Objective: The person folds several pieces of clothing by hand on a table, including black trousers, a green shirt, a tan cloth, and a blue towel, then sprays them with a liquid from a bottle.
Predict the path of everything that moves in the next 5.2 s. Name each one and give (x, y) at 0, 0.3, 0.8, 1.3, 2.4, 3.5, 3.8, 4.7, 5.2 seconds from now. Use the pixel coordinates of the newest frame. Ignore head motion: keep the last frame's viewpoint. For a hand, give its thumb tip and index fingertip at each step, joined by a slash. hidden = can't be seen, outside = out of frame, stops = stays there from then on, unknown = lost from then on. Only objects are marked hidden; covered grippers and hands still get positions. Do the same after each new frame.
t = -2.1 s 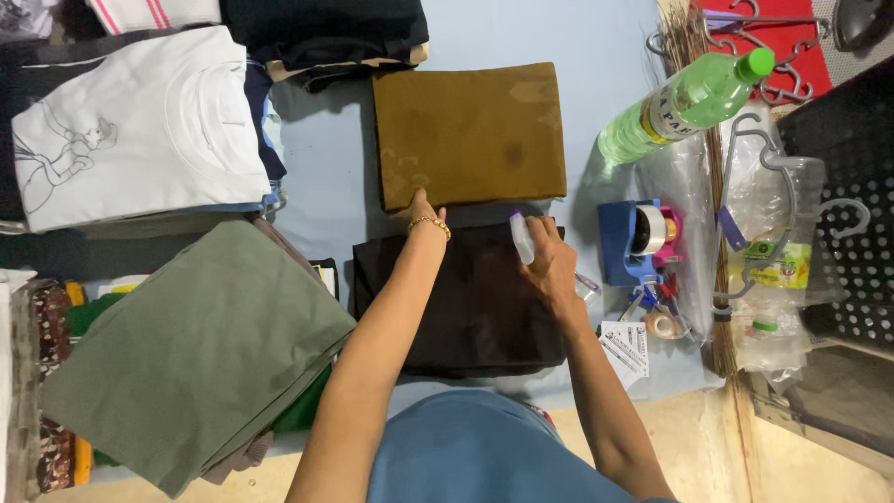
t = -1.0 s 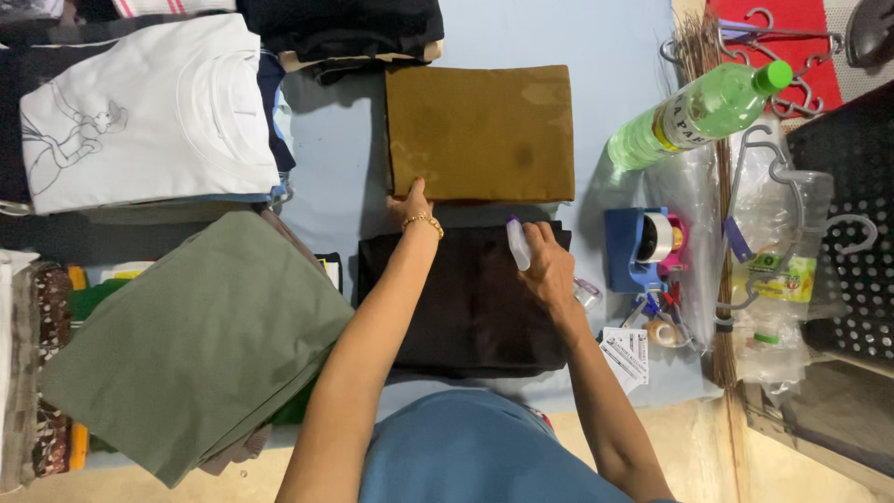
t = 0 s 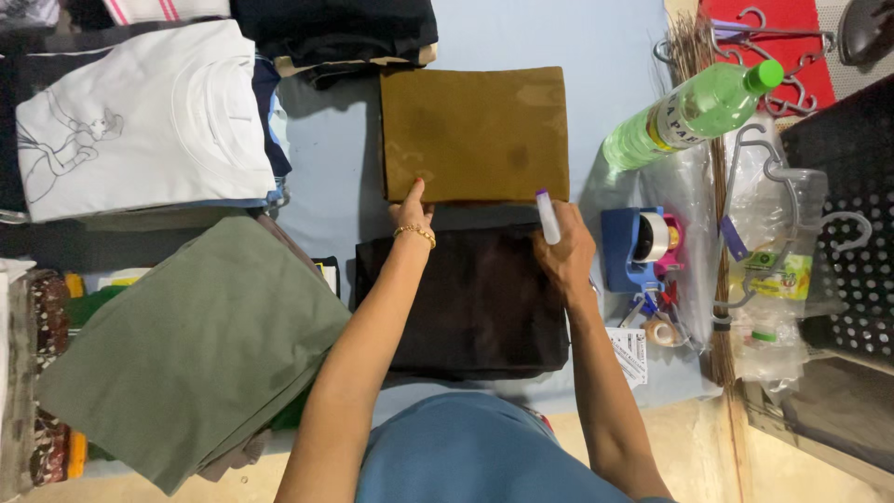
tan folded cloth: (475, 134) (471, 135) (499, 100) (476, 133) (199, 337) (200, 354) stops
teal towel: (482, 167) (482, 167) (482, 167) (482, 167) (482, 167) (512, 123) (549, 154) (487, 298) (519, 317)
clear spray bottle with purple nozzle: (562, 245) (563, 224) (524, 231) (559, 283) (409, 337) (550, 258) (613, 296) (593, 363) (507, 340)
left hand: (421, 179)/(411, 188) (439, 182)/(429, 191) (482, 92)/(472, 99) (462, 160)/(462, 161) (225, 435)/(154, 474) (469, 136)/(457, 137) (477, 173)/(479, 162) (436, 345)/(436, 306) (451, 247)/(446, 230)
right hand: (544, 229)/(552, 203) (555, 191)/(563, 183) (495, 224)/(496, 190) (559, 254)/(569, 218) (389, 337)/(355, 298) (542, 226)/(547, 193) (603, 272)/(611, 247) (581, 343)/(588, 317) (494, 328)/(497, 306)

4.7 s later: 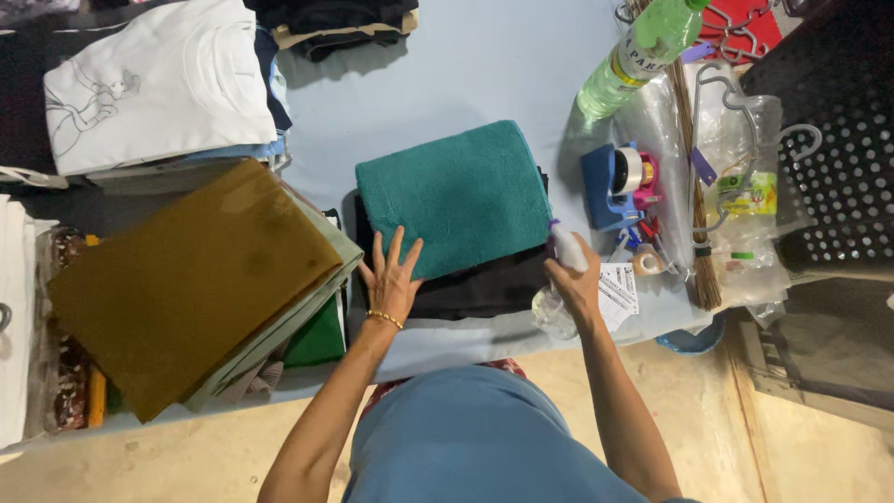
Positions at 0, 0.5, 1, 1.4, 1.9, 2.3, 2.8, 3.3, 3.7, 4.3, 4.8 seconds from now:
teal towel: (453, 197) (477, 199) (478, 197) (468, 199) (464, 200) (470, 197) (475, 203) (476, 203) (469, 200) (467, 194) (446, 200)
clear spray bottle with purple nozzle: (560, 282) (481, 265) (502, 267) (527, 269) (525, 285) (465, 315) (440, 298) (460, 294) (507, 292) (522, 288) (530, 295)
left hand: (418, 285)/(417, 244) (426, 176)/(420, 160) (422, 155)/(414, 134) (438, 241)/(432, 210) (419, 241)/(387, 227) (454, 194)/(450, 187) (481, 174)/(461, 204) (488, 172)/(462, 200) (424, 241)/(397, 240) (412, 192)/(408, 191) (403, 249)/(402, 257)
right hand: (548, 263)/(554, 241) (469, 254)/(470, 234) (495, 263)/(490, 240) (508, 247)/(511, 226) (503, 272)/(506, 243) (437, 307)/(418, 282) (426, 296)/(427, 267) (441, 281)/(448, 254) (496, 278)/(499, 258) (510, 276)/(513, 254) (515, 283)/(515, 258)

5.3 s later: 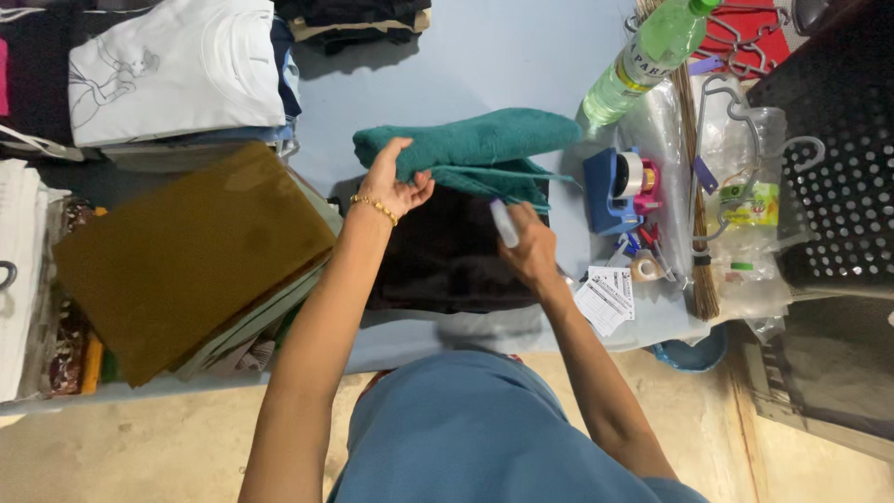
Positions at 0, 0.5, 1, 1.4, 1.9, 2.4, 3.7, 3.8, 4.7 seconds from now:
teal towel: (468, 148) (443, 199) (443, 193) (438, 186) (438, 193) (438, 194) (431, 190) (433, 189) (434, 213)
clear spray bottle with purple nozzle: (520, 245) (571, 266) (574, 257) (542, 267) (556, 221) (577, 233) (523, 233) (505, 248) (592, 159)
left hand: (407, 142)/(408, 166) (478, 254)/(480, 209) (460, 192)/(456, 168) (454, 183)/(443, 158) (471, 239)/(472, 211) (484, 183)/(493, 188) (431, 158)/(418, 136) (433, 157)/(421, 132) (392, 237)/(349, 221)
right hand: (504, 236)/(507, 211) (560, 246)/(565, 221) (570, 233)/(579, 205) (530, 245)/(530, 233) (549, 196)/(552, 176) (569, 213)/(574, 187) (506, 225)/(500, 203) (486, 246)/(479, 230) (575, 159)/(617, 136)

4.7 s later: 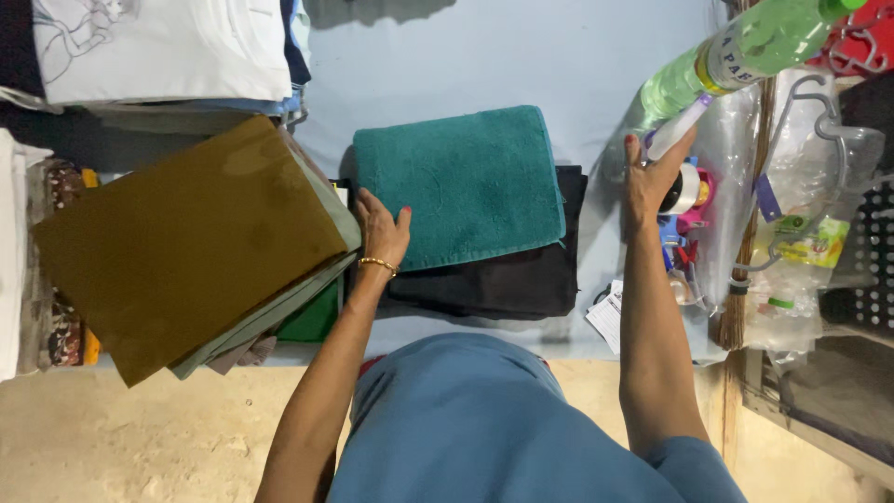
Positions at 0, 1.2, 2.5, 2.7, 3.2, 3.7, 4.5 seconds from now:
teal towel: (458, 186) (469, 193) (485, 237) (479, 243) (490, 237) (496, 231) (502, 235)
clear spray bottle with purple nozzle: (654, 147) (678, 150) stops
left hand: (409, 208)/(362, 187) (415, 239)/(378, 235) (416, 261)/(389, 245) (417, 262)/(389, 244) (427, 257)/(408, 242) (481, 246)/(472, 202) (426, 248)/(396, 236)
right hand: (629, 139)/(686, 117) (546, 198)/(554, 189) (556, 256)/(563, 236) (558, 243)/(565, 233) (572, 240)/(580, 224) (533, 229)/(563, 192) (574, 268)/(602, 240)

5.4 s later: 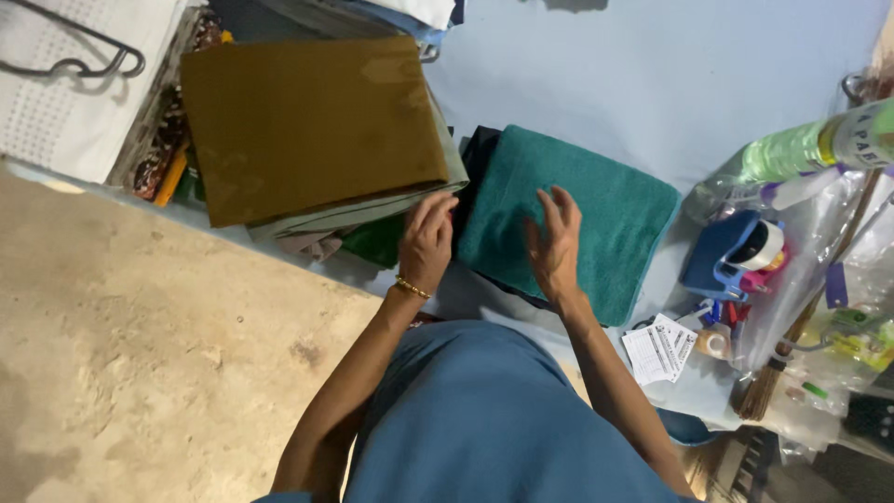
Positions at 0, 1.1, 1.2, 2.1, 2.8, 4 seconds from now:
tan folded cloth: (314, 129) (314, 129) (314, 129) (318, 151) (306, 145) (310, 147)
clear spray bottle with purple nozzle: (754, 196) (703, 195) (634, 215) (394, 262) (339, 307) (401, 257)
left hand: (444, 215)/(452, 198) (396, 199)/(398, 162) (381, 198)/(387, 164) (310, 139)/(299, 130) (264, 203)/(251, 174) (287, 199)/(273, 178)
right hand: (528, 222)/(542, 191) (697, 197)/(759, 185) (652, 210)/(706, 183) (379, 226)/(395, 215) (325, 301)/(316, 272) (388, 221)/(397, 208)

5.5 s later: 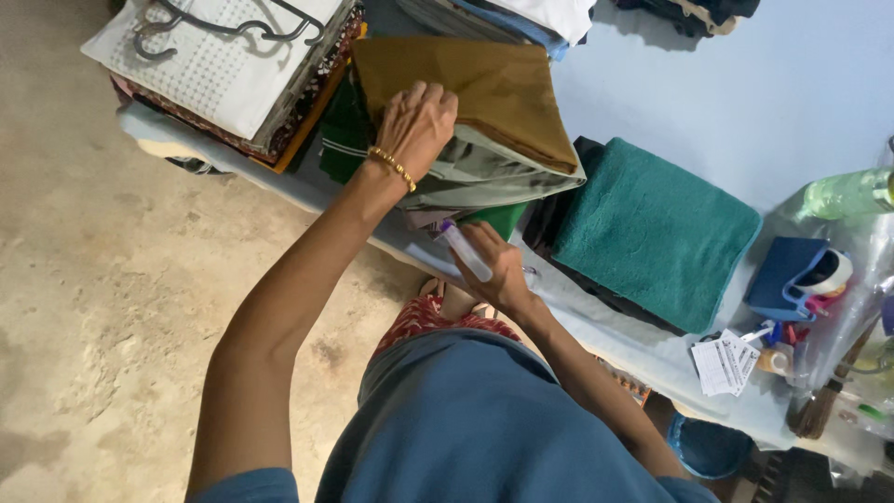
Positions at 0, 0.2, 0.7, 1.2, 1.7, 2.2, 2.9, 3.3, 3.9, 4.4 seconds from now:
tan folded cloth: (468, 95) (471, 85) (459, 101) (461, 113) (461, 113) (461, 81) (454, 118) (454, 118) (448, 90) (419, 66)
clear spray bottle with purple nozzle: (485, 263) (482, 236) (540, 228) (531, 256) (515, 259) (474, 251) (539, 249) (539, 248) (533, 257) (550, 206)
olive green folded garment: (489, 170) (496, 159) (481, 180) (507, 196) (507, 196) (484, 166) (526, 195) (526, 195) (540, 133) (530, 74)
mauve-brown folded garment: (426, 219) (426, 219) (426, 219) (426, 219) (426, 219) (426, 219) (426, 219) (426, 219) (518, 171) (492, 151)
left hand: (440, 114)/(441, 107) (447, 93)/(450, 84) (440, 139)/(452, 120) (445, 195)/(457, 151) (435, 182)/(452, 151) (452, 113)/(451, 107) (481, 180)/(488, 155) (492, 161)/(494, 124) (471, 134)/(477, 127) (465, 90)/(455, 101)
right hand: (455, 256)/(454, 232) (454, 219)/(461, 198) (524, 199)/(535, 194) (506, 237)/(514, 217) (490, 245)/(497, 228) (449, 253)/(450, 218) (522, 226)/(536, 213) (534, 206)/(540, 204) (538, 214)/(541, 213) (566, 159)/(573, 151)

